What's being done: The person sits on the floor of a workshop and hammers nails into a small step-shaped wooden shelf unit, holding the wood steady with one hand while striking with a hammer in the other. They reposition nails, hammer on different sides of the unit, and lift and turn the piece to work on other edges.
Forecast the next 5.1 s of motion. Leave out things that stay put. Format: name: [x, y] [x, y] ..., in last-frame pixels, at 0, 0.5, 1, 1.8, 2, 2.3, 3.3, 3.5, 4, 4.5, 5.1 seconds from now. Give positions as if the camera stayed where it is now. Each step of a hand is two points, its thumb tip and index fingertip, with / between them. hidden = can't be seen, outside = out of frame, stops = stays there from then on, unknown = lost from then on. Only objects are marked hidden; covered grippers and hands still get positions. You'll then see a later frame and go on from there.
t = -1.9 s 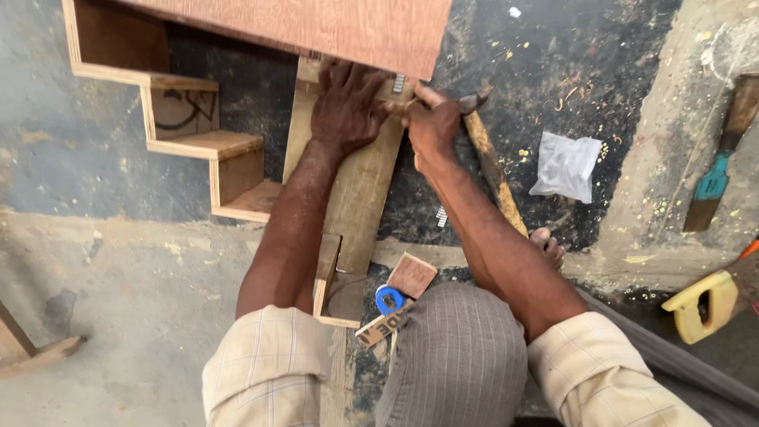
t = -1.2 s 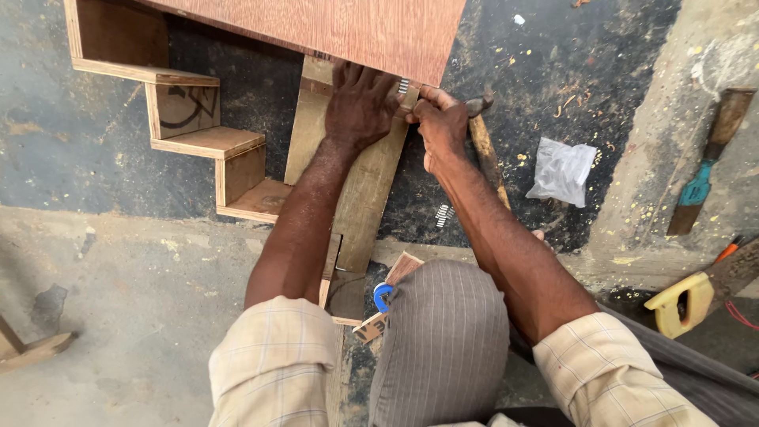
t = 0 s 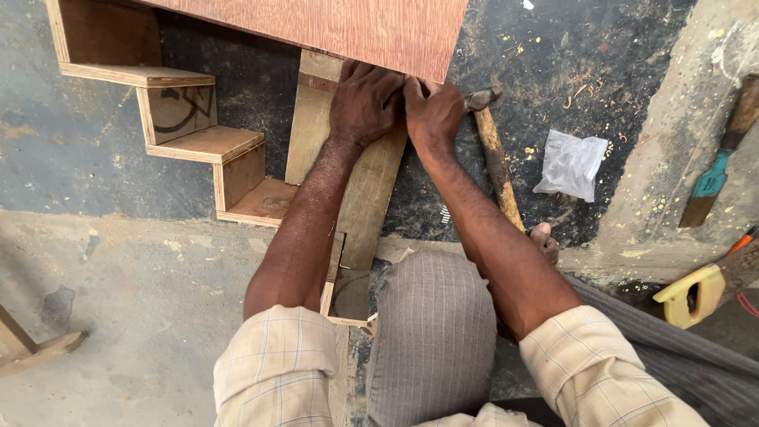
wooden-handled hammer: [495, 158] [495, 158] [492, 158] [449, 134] [446, 129] [444, 124] [450, 112] [443, 112] [434, 105] [455, 123] [462, 85]
left hand: [403, 86]/[404, 81] [400, 89]/[406, 61] [407, 87]/[401, 62] [399, 76]/[405, 52] [405, 79]/[407, 49] [412, 74]/[409, 47] [378, 42]/[385, 16] [376, 40]/[386, 26] [373, 36]/[379, 10] [374, 39]/[384, 23] [381, 39]/[387, 17]
right hand: [413, 73]/[418, 85] [409, 70]/[415, 82] [476, 158]/[504, 130] [441, 134]/[450, 107] [442, 132]/[450, 104] [445, 130]/[452, 101] [451, 116]/[457, 86] [453, 118]/[461, 95] [451, 112]/[453, 84] [459, 136]/[478, 95] [457, 98]/[458, 64]

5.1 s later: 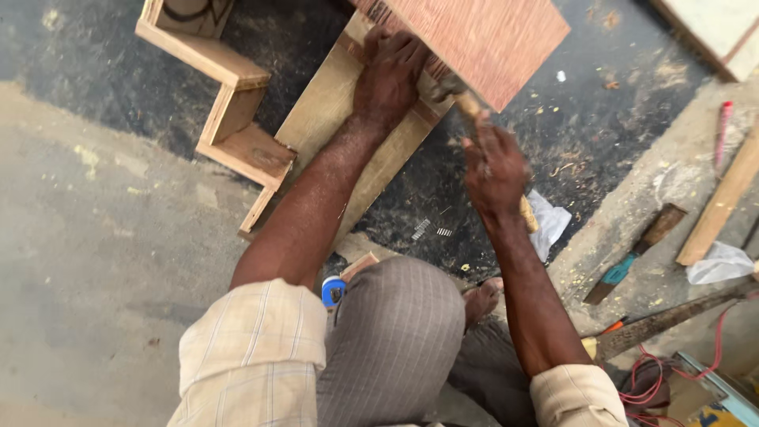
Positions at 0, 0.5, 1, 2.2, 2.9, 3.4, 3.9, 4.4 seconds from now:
wooden-handled hammer: [486, 136] [479, 143] [483, 143] [481, 154] [473, 159] [472, 140] [477, 202] [463, 230]
left hand: [421, 56]/[436, 40] [407, 61]/[427, 43] [405, 65]/[424, 43] [429, 50]/[445, 13] [424, 54]/[442, 19] [425, 58]/[441, 19] [411, 69]/[429, 45] [370, 81]/[380, 73]
right hand: [467, 142]/[482, 114] [459, 148]/[473, 118] [465, 147]/[484, 118] [463, 167]/[468, 136] [463, 176]/[488, 142] [475, 169]/[501, 140] [480, 200]/[499, 173] [447, 236]/[480, 208]

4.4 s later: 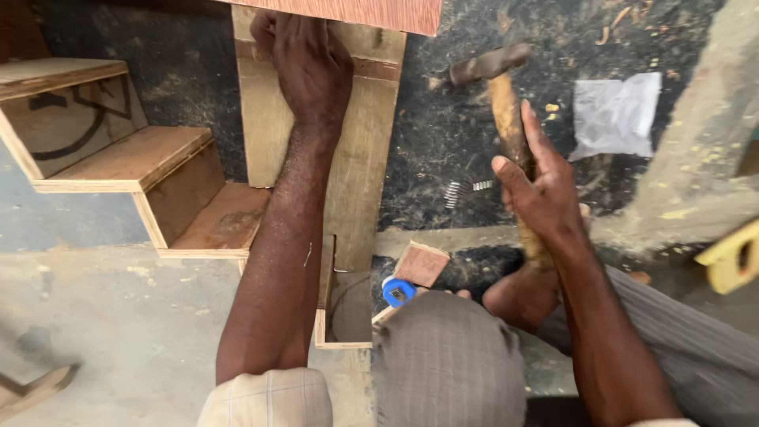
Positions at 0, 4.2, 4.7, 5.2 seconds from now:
wooden-handled hammer: [516, 145] [516, 150] [449, 106] [534, 82]
right hand: [497, 163]/[529, 105] [485, 180]/[539, 142] [459, 146]/[495, 96] [565, 106]/[540, 75]

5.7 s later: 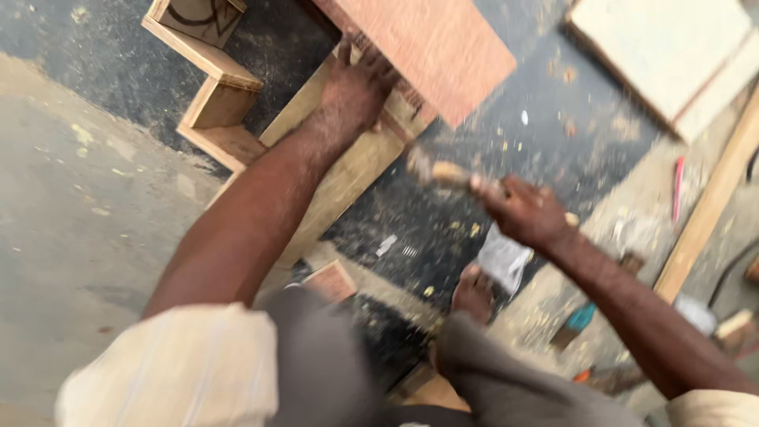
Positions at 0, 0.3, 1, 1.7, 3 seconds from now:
wooden-handled hammer: [480, 186] [476, 149] [468, 162] [469, 185] [469, 132]
left hand: [370, 124]/[397, 66] [378, 116]/[378, 80] [368, 111]/[382, 62] [378, 113]/[384, 60] [381, 106]/[385, 55]
right hand: [486, 198]/[472, 179] [489, 170]/[484, 145] [478, 170]/[469, 150] [469, 185]/[463, 165] [476, 158]/[472, 119]

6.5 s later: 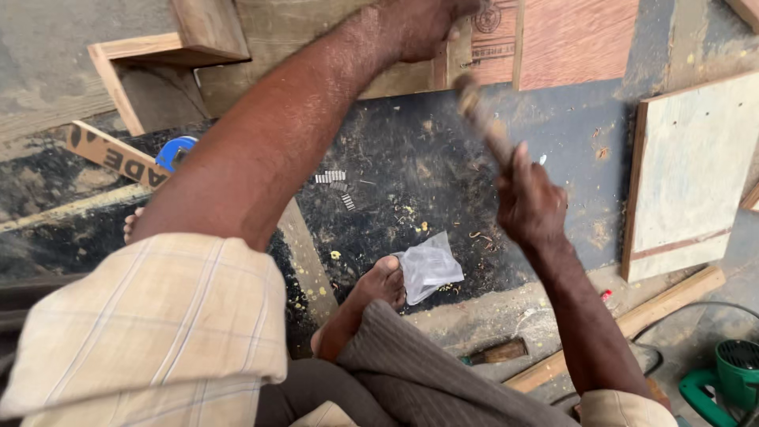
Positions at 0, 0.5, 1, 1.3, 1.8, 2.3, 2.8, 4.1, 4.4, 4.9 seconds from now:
wooden-handled hammer: [498, 145] [497, 157] [488, 170] [487, 141] [500, 147] [494, 157] [491, 120] [484, 137] [480, 136] [487, 152]
right hand: [504, 174]/[529, 146] [502, 176]/[524, 141] [492, 175]/[519, 143] [487, 175]/[514, 136] [490, 188]/[521, 149] [477, 184]/[515, 148] [474, 158]/[509, 122] [467, 176]/[499, 146] [464, 168]/[496, 138] [468, 168]/[508, 142]

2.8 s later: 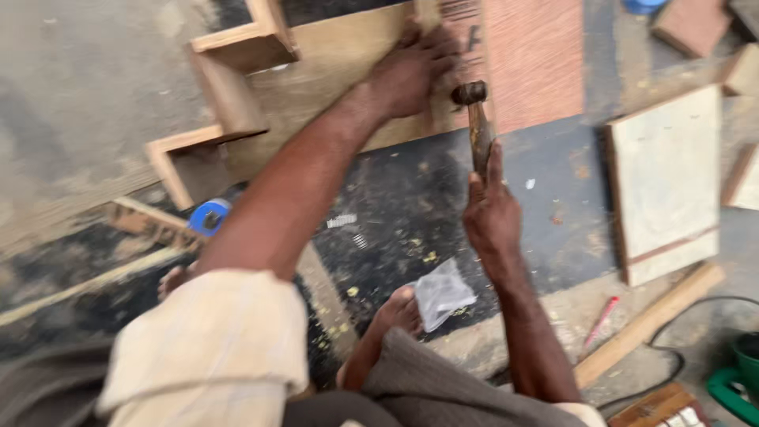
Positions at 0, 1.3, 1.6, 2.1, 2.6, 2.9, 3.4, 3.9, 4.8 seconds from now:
wooden-handled hammer: [482, 152] [478, 168] [473, 167] [482, 180] [477, 177] [495, 197] [586, 158] [586, 162] [540, 216]
longer strip of nails: [342, 221] [342, 221] [342, 221] [342, 221] [342, 221] [342, 221] [342, 221] [342, 221] [335, 235]
left hand: [426, 93]/[457, 54] [431, 87]/[461, 59] [430, 95]/[461, 60] [433, 89]/[465, 60] [434, 96]/[462, 63] [433, 102]/[459, 74] [441, 150]/[447, 81] [436, 151]/[442, 85] [341, 234]/[337, 219]
right hand: [472, 186]/[497, 151] [468, 203]/[492, 174] [463, 196]/[489, 167] [467, 196]/[499, 170] [471, 196]/[503, 170] [492, 205]/[517, 182] [583, 151]/[576, 134] [574, 156]/[578, 132] [541, 218]/[548, 197]

